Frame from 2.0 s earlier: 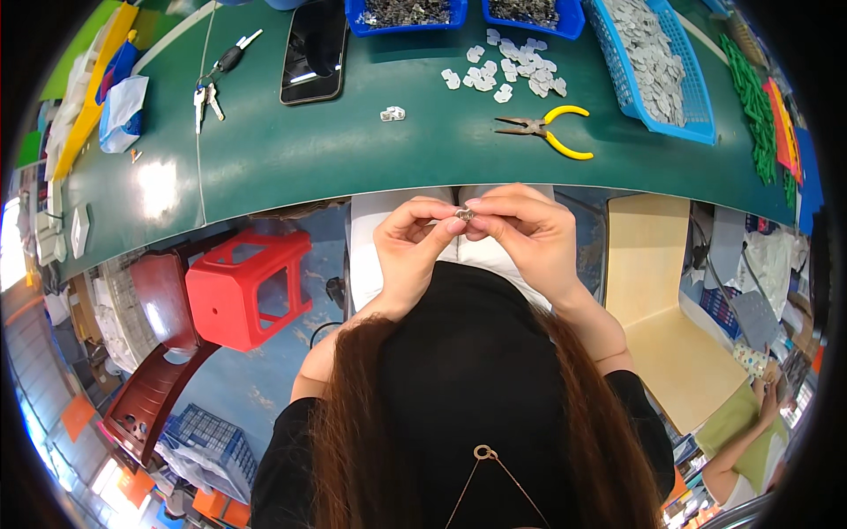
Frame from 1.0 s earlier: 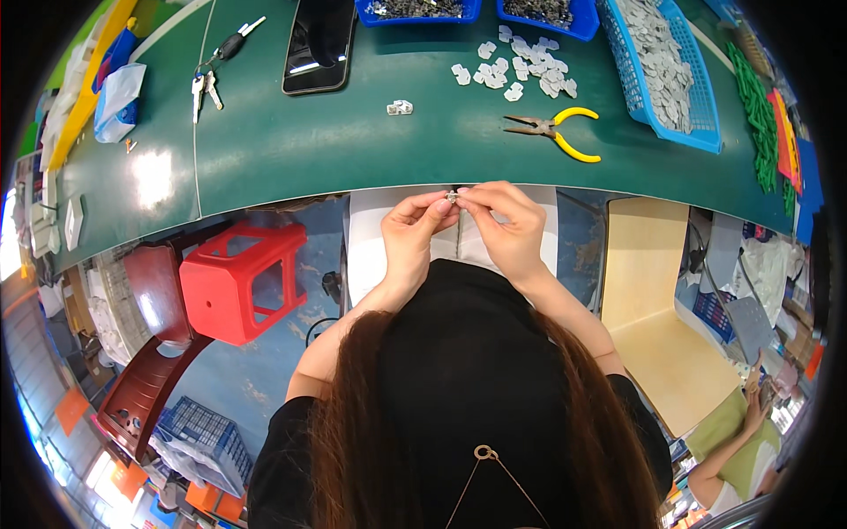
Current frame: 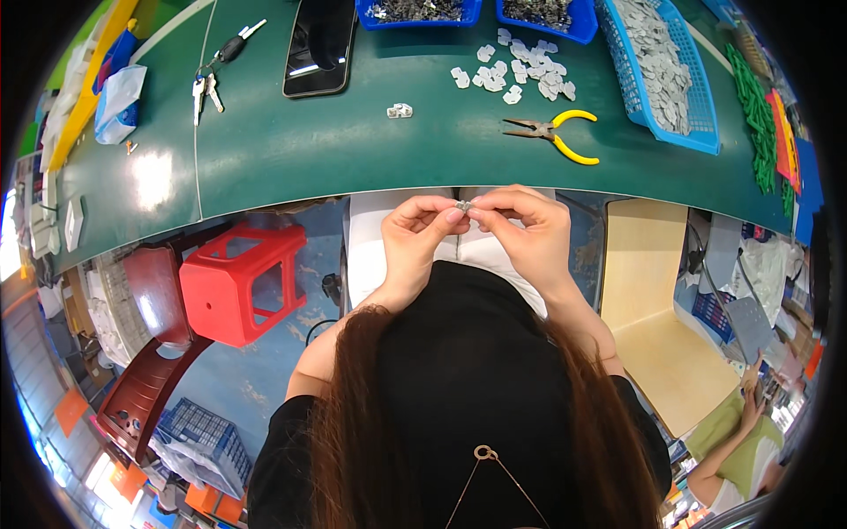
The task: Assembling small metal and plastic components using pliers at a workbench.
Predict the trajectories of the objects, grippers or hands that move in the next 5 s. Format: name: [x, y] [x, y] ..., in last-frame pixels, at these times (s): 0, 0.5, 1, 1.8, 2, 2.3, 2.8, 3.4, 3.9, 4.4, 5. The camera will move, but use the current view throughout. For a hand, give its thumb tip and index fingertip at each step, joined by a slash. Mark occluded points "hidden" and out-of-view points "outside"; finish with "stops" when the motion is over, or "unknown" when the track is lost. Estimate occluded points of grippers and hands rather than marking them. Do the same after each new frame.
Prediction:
small metal clip with grey plastic piece: [464, 206] [470, 222] [473, 225] [474, 232] [475, 234] [477, 226] [473, 222] [474, 223] [477, 220] stops
left hand: [453, 212]/[453, 204] [464, 230]/[466, 211] [469, 237]/[470, 217] [470, 240]/[469, 220] [471, 244]/[470, 224] [473, 239]/[473, 215] [465, 230]/[467, 215] [466, 232]/[467, 216] [469, 228]/[471, 211] stops
right hand: [479, 210]/[476, 202] [485, 226]/[483, 217] [488, 226]/[489, 217] [488, 233]/[489, 225] [487, 234]/[489, 226] [490, 231]/[491, 220] [487, 226]/[489, 215] [489, 223]/[487, 216] [491, 218]/[492, 212] [492, 224]/[493, 214] [493, 224]/[495, 214]

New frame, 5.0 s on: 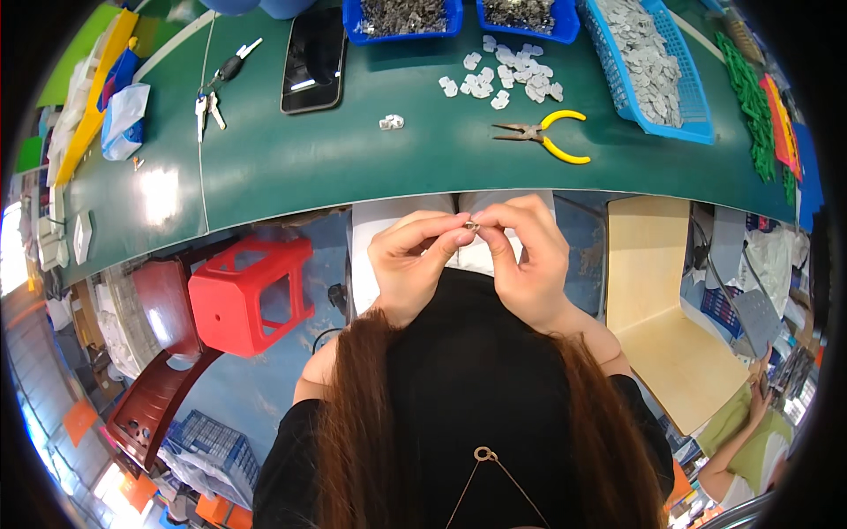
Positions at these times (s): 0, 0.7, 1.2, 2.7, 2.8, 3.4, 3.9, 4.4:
small metal clip with grey plastic piece: [471, 225] [469, 217] [469, 213] [451, 225] [452, 223] [455, 217] [449, 206] [444, 200]
left hand: [463, 236]/[463, 218] [463, 226]/[466, 204] [463, 220]/[466, 201] [436, 228]/[438, 218] [439, 227]/[441, 217] [445, 221]/[448, 212] [439, 212]/[441, 202] [434, 205]/[440, 195]
right hand: [483, 229]/[483, 218] [487, 219]/[486, 213] [490, 215]/[487, 206] [459, 240]/[455, 221] [459, 237]/[458, 217] [464, 224]/[462, 213] [462, 214]/[456, 203] [461, 206]/[452, 197]

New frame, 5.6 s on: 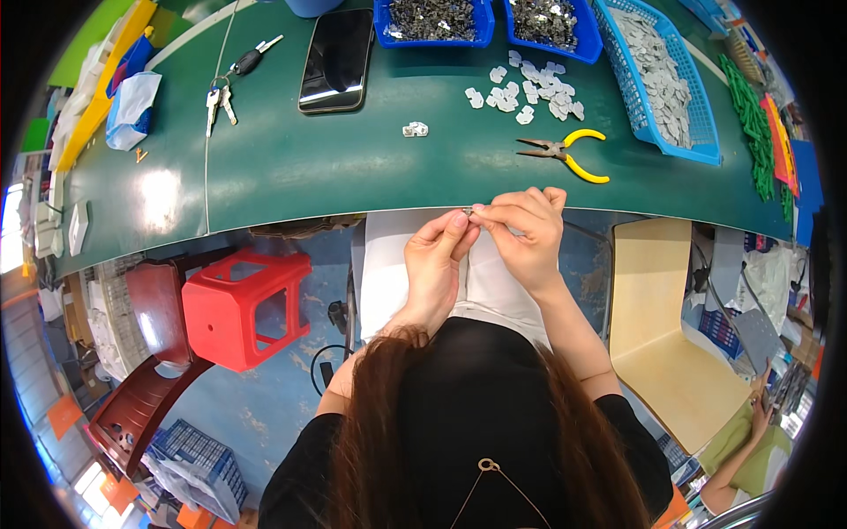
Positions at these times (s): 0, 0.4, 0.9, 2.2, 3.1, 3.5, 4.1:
small metal clip with grey plastic piece: [468, 212] [474, 227] [486, 255] [507, 313] [504, 278] [503, 273] [502, 261]
left hand: [456, 218]/[460, 212] [462, 230]/[463, 220] [474, 263]/[472, 250] [495, 320]/[502, 292] [492, 288]/[496, 268] [491, 283]/[495, 265] [485, 268]/[491, 250]
right hand: [481, 216]/[481, 214] [484, 237]/[487, 225] [496, 267]/[497, 248] [518, 318]/[531, 318] [510, 288]/[524, 276] [507, 285]/[521, 274] [518, 272]/[512, 252]

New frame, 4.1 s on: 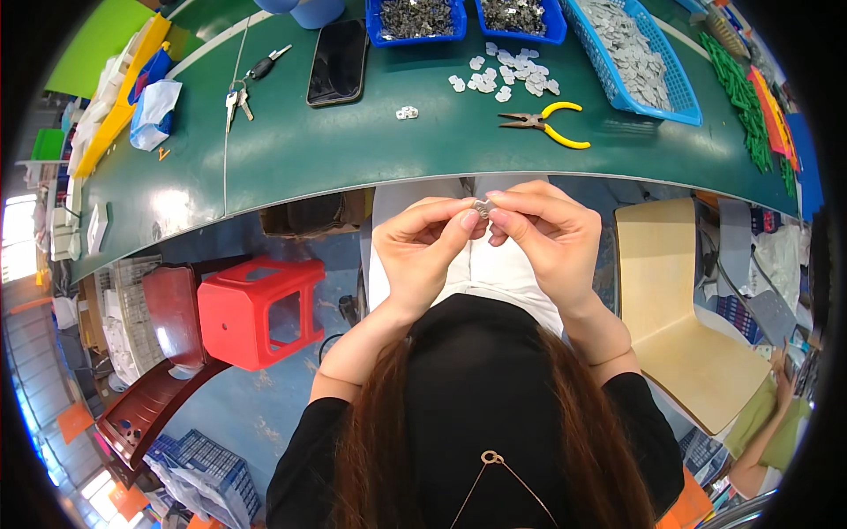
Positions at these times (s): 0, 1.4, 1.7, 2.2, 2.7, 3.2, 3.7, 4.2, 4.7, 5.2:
small metal clip with grey plastic piece: [484, 208] [474, 213] [472, 222] [474, 226] [476, 220] stops
left hand: [470, 217]/[474, 199] [459, 221]/[464, 207] [458, 226]/[464, 208] [464, 233]/[470, 215] [466, 232]/[469, 206] [453, 232]/[461, 214] [458, 226]/[467, 208] [458, 223]/[471, 204] stops
right hand: [500, 216]/[492, 196] [485, 226]/[481, 204] [487, 233]/[484, 211] [491, 236]/[486, 216] [488, 232]/[485, 212] [480, 239]/[483, 217] stops

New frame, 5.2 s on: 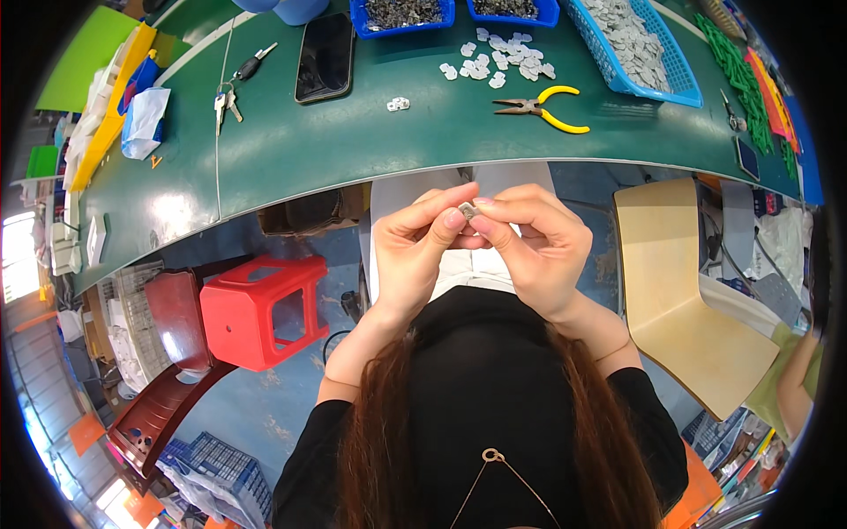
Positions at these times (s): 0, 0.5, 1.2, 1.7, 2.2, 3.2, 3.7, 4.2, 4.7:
yellow-handled pliers: [537, 107] [537, 107] [537, 107] [537, 107] [537, 107] [537, 107] [541, 114] [548, 118] [546, 157]
small metal clip with grey plastic piece: [467, 210] [465, 215] [466, 213] [466, 201] [463, 168] [453, 143] [429, 145] [414, 159] [415, 163]
left hand: [457, 209]/[474, 198] [456, 215]/[474, 200] [457, 218]/[470, 200] [457, 203]/[469, 187] [449, 172]/[456, 166] [432, 142]/[442, 145] [407, 144]/[414, 141] [394, 165]/[397, 160] [393, 170]/[395, 163]
right hand: [480, 228]/[480, 208] [480, 228]/[479, 214] [481, 227]/[480, 213] [481, 215]/[480, 200] [476, 180]/[474, 163] [470, 151]/[459, 134] [560, 140]/[558, 89] [568, 126]/[556, 102] [536, 176]/[541, 108]

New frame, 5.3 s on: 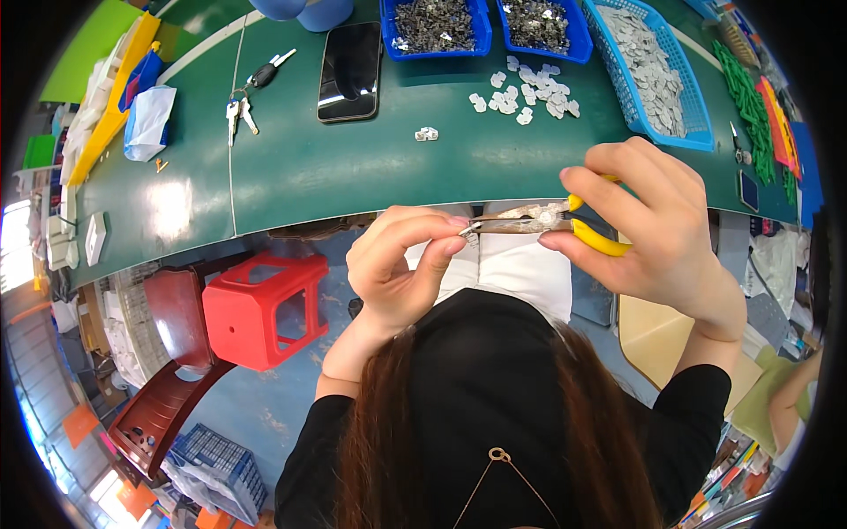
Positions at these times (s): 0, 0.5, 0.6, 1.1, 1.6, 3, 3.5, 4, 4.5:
yellow-handled pliers: [564, 217] [561, 216] [560, 216] [558, 214] [549, 199] [525, 160] stops
small metal clip with grey plastic piece: [470, 229] [468, 227] [467, 226] [463, 225] [442, 209] [489, 212] [494, 221] [496, 222] [495, 238]
right hand: [571, 240]/[580, 183] [572, 239]/[581, 181] [571, 239]/[580, 182] [567, 237]/[577, 181] [548, 221]/[574, 180] [506, 221]/[503, 202] [508, 226]/[506, 210] [518, 211]/[505, 210] [507, 227]/[505, 225]

